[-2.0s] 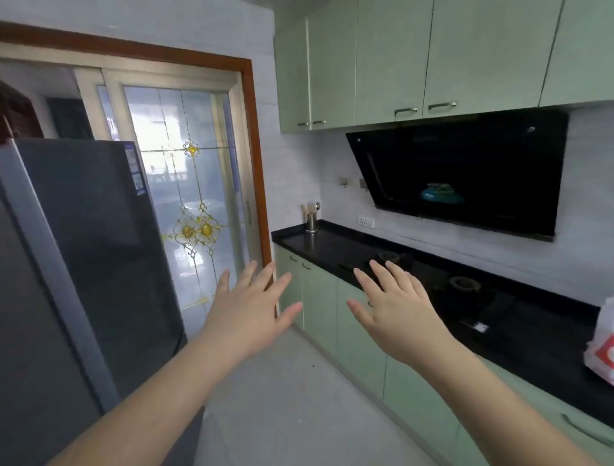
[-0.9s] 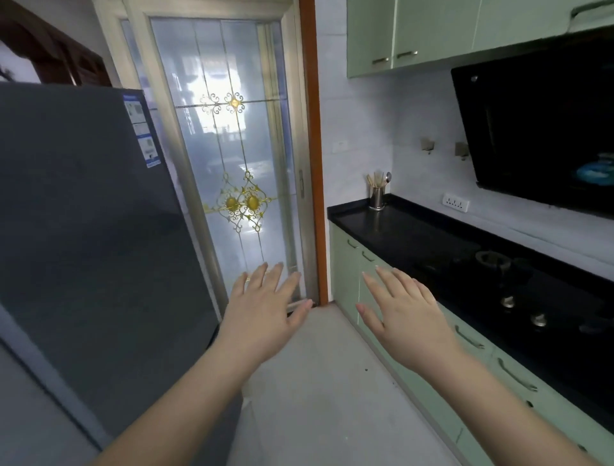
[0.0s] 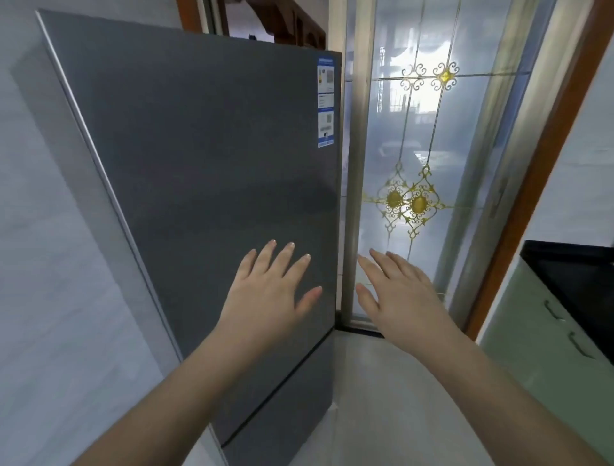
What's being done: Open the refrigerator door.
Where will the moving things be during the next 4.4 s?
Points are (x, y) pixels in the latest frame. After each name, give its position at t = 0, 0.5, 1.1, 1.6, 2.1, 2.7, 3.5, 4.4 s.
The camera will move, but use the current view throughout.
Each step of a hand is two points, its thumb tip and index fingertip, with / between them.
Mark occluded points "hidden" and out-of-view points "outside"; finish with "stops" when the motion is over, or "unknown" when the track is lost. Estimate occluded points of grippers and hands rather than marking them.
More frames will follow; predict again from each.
gray upper refrigerator door: (221, 192) (221, 192) (221, 192) (221, 192) (250, 209) (257, 207) (290, 163) (377, 214)
left hand: (318, 286)/(306, 248) (282, 268)/(261, 255) (233, 286)/(202, 277) (158, 283)/(126, 278) (177, 257)/(139, 262) (176, 261)/(145, 276) (273, 298)/(247, 313) (374, 342)/(345, 321)
right hand: (356, 279)/(358, 248) (314, 251)/(308, 229) (259, 256)/(243, 235) (171, 242)/(142, 212) (143, 233)/(99, 195) (151, 240)/(119, 207) (261, 253)/(234, 230) (437, 307)/(415, 267)

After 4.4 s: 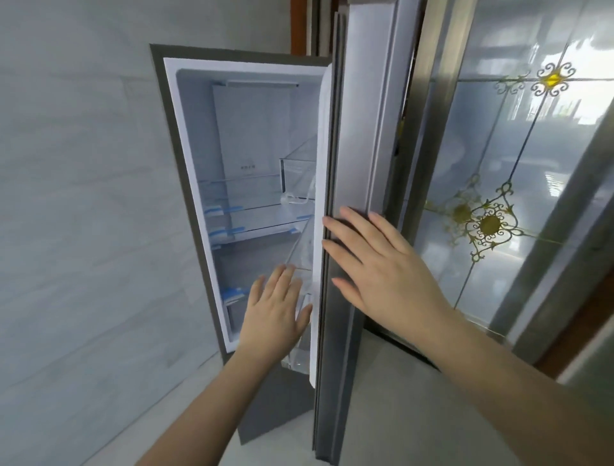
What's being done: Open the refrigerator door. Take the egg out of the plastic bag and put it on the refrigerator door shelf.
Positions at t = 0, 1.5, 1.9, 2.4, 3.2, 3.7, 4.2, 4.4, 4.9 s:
gray upper refrigerator door: (355, 202) (436, 205) (449, 203) (442, 203) (442, 203) (442, 203) (442, 203) (442, 203) hidden
left hand: (309, 302)/(298, 281) (390, 271)/(408, 244) (407, 273)/(425, 243) (423, 267)/(442, 239) (421, 260)/(440, 234) (462, 312)/(494, 285) outside unknown
right hand: (338, 275)/(334, 239) (416, 288)/(444, 269) (441, 282)/(468, 256) (458, 277)/(485, 256) (461, 267)/(492, 242) (490, 335)/(543, 328) outside unknown

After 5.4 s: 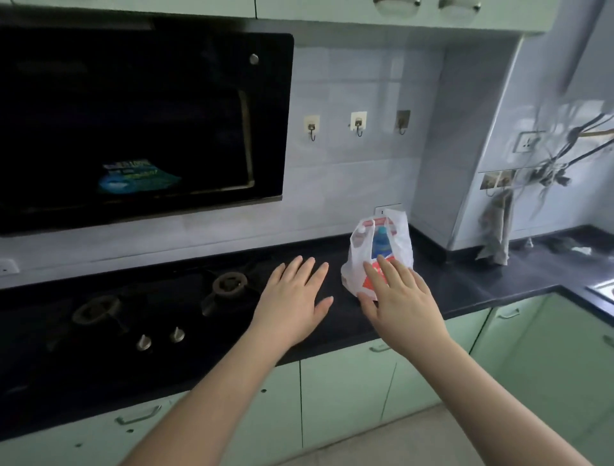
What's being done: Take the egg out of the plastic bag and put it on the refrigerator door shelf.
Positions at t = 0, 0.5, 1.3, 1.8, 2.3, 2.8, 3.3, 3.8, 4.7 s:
white plastic bag with red print: (378, 254) (378, 254) (378, 254) (378, 254) (375, 259) (376, 263) (378, 267) (377, 272) (378, 267)
left hand: (331, 293)/(325, 255) (376, 271)/(375, 241) (414, 250)/(410, 230) (394, 246)/(391, 229) (372, 243)/(365, 230) (376, 236)/(371, 224) (371, 237)/(362, 222) stops
right hand: (362, 291)/(372, 271) (400, 278)/(411, 264) (433, 251)/(435, 234) (407, 235)/(409, 219) (378, 238)/(373, 222) (384, 231)/(386, 216) (400, 232)/(403, 219) (403, 237)/(409, 232) (420, 237)/(418, 237)

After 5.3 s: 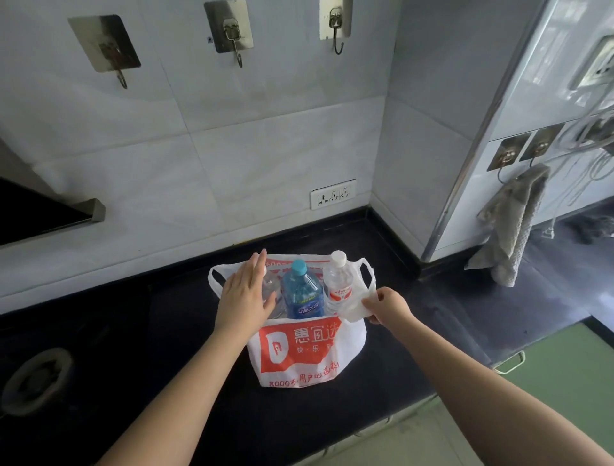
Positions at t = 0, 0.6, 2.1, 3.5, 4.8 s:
white plastic bag with red print: (305, 329) (301, 332) (305, 342) stops
left hand: (278, 293)/(262, 250) (252, 295)/(247, 266) (273, 363)/(275, 357) (255, 366)/(252, 353) (270, 344)/(270, 330)
right hand: (365, 298)/(370, 303) (357, 283)/(355, 255) (333, 337)/(327, 317) (346, 337)/(351, 337) (336, 342)/(327, 317)

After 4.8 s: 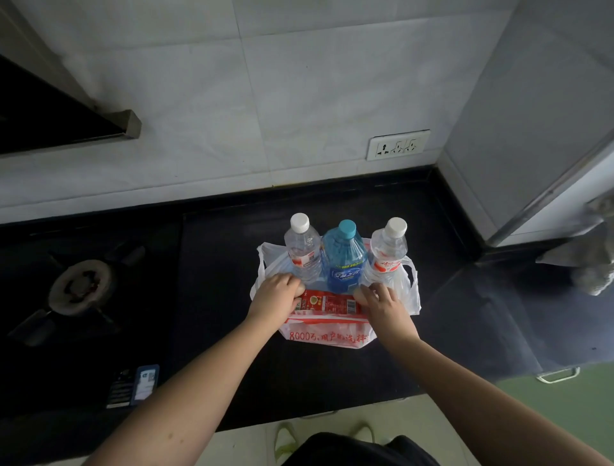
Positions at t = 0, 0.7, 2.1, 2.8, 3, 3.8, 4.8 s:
light brown egg: hidden hidden (145, 383) outside outside hidden hidden
light brown egg: hidden hidden (275, 360) (278, 457) outside hidden hidden
left hand: (298, 300)/(300, 286) (297, 301)/(299, 286) (148, 344)/(176, 353) outside outside unknown
right hand: (368, 313)/(363, 285) (368, 316)/(360, 287) (266, 330)/(262, 328) (251, 438)/(237, 423) outside unknown

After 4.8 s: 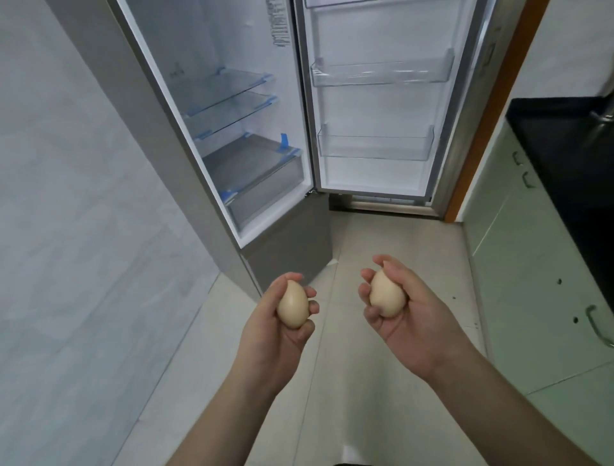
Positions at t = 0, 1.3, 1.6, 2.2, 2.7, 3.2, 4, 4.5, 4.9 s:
light brown egg: (293, 305) (320, 95) (339, 75) (336, 49) (349, 46) (358, 63) (362, 74) (359, 71) (357, 63)
light brown egg: (387, 293) (366, 100) (380, 74) (377, 44) (382, 42) (377, 60) (378, 71) (376, 66) (375, 66)
left hand: (292, 281)/(305, 281) (321, 80)/(329, 84) (338, 62)/(346, 61) (333, 37)/(344, 37) (352, 46)/(361, 35) (363, 68)/(366, 52) (366, 75)/(363, 74) (367, 59)/(363, 62) (357, 56)/(358, 51)
right hand: (378, 264)/(370, 260) (365, 84)/(359, 83) (383, 63)/(373, 57) (380, 34)/(373, 31) (380, 42)/(378, 31) (371, 66)/(370, 55) (373, 73)/(372, 69) (372, 58)/(378, 54) (372, 56)/(379, 49)

